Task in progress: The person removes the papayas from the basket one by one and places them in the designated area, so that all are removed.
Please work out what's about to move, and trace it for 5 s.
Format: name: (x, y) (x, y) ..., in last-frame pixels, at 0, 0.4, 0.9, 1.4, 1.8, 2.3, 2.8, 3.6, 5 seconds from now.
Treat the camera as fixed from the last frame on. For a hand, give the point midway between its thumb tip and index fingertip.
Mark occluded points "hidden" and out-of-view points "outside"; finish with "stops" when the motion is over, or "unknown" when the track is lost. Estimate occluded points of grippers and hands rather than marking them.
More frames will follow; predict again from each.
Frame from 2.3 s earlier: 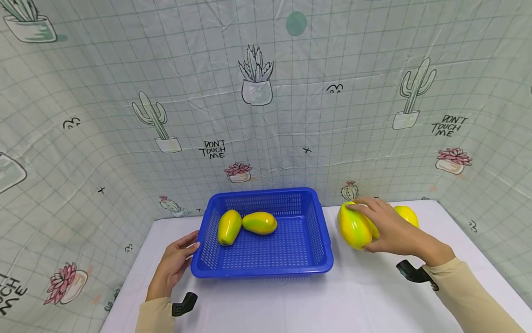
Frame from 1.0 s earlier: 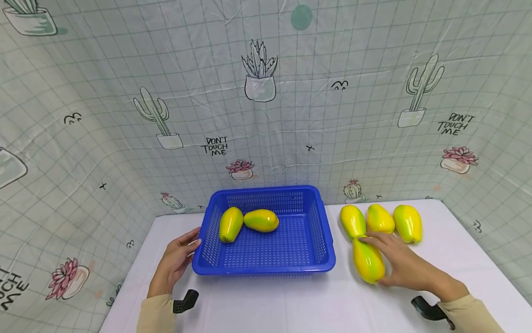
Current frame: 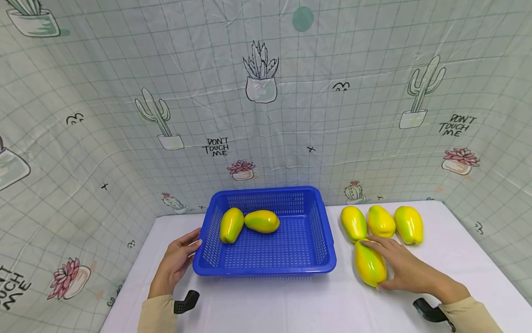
yellow-green papaya: (370, 265) (364, 262) (356, 268) stops
right hand: (369, 263) (368, 262) (369, 259) (368, 247) (359, 235) (345, 224) (328, 216) (301, 215) (269, 218)

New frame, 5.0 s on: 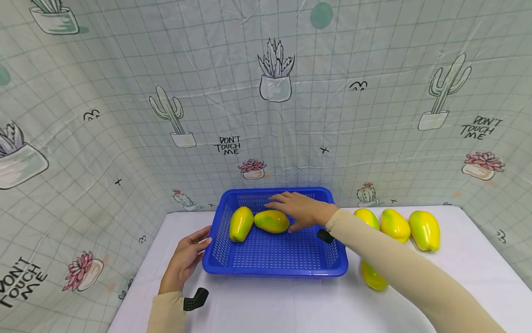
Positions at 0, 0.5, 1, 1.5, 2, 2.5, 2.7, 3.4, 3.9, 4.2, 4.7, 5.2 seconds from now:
yellow-green papaya: (272, 221) (271, 221) (271, 222) (270, 222) (274, 225) (279, 230) (281, 232) (284, 234) (286, 236) (289, 240) (296, 242) (302, 229)
right hand: (279, 218) (276, 220) (275, 222) (274, 223) (277, 225) (281, 231) (281, 233) (283, 233) (285, 237) (288, 240) (296, 242) (301, 231)

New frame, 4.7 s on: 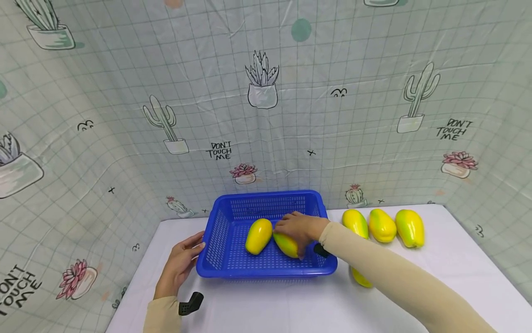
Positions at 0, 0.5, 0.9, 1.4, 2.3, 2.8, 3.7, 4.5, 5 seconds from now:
yellow-green papaya: (288, 243) (293, 230) (306, 224) (335, 223) (391, 233) (401, 249) (397, 259) (393, 259) (392, 258)
right hand: (287, 243) (292, 231) (304, 224) (334, 225) (389, 238) (398, 251) (393, 261) (390, 263) (387, 256)

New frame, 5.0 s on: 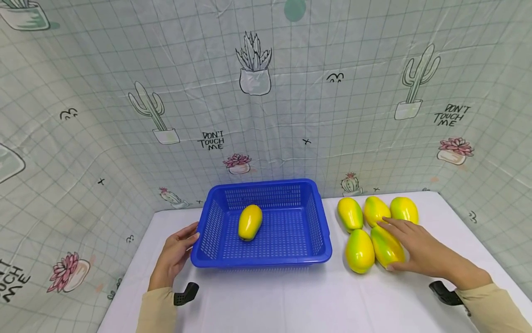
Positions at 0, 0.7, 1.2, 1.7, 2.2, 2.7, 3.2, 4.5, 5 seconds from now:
yellow-green papaya: (250, 222) (250, 222) (250, 222) (250, 222) (242, 220) (240, 221) (243, 223) (267, 218) (285, 218)
right hand: (382, 244) (343, 219) (301, 212) (269, 217) (251, 220) (245, 222) (247, 227) (274, 218) (294, 217)

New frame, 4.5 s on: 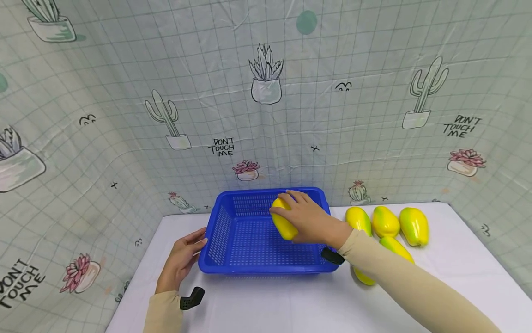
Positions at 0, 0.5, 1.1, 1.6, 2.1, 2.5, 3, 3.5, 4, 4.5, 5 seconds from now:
yellow-green papaya: (284, 218) (304, 217) (340, 219) (382, 229) (419, 245) (432, 260) (433, 269) (431, 268) (428, 264) stops
right hand: (282, 224) (302, 224) (337, 226) (376, 238) (413, 251) (426, 265) (429, 272) (426, 271) (423, 266) stops

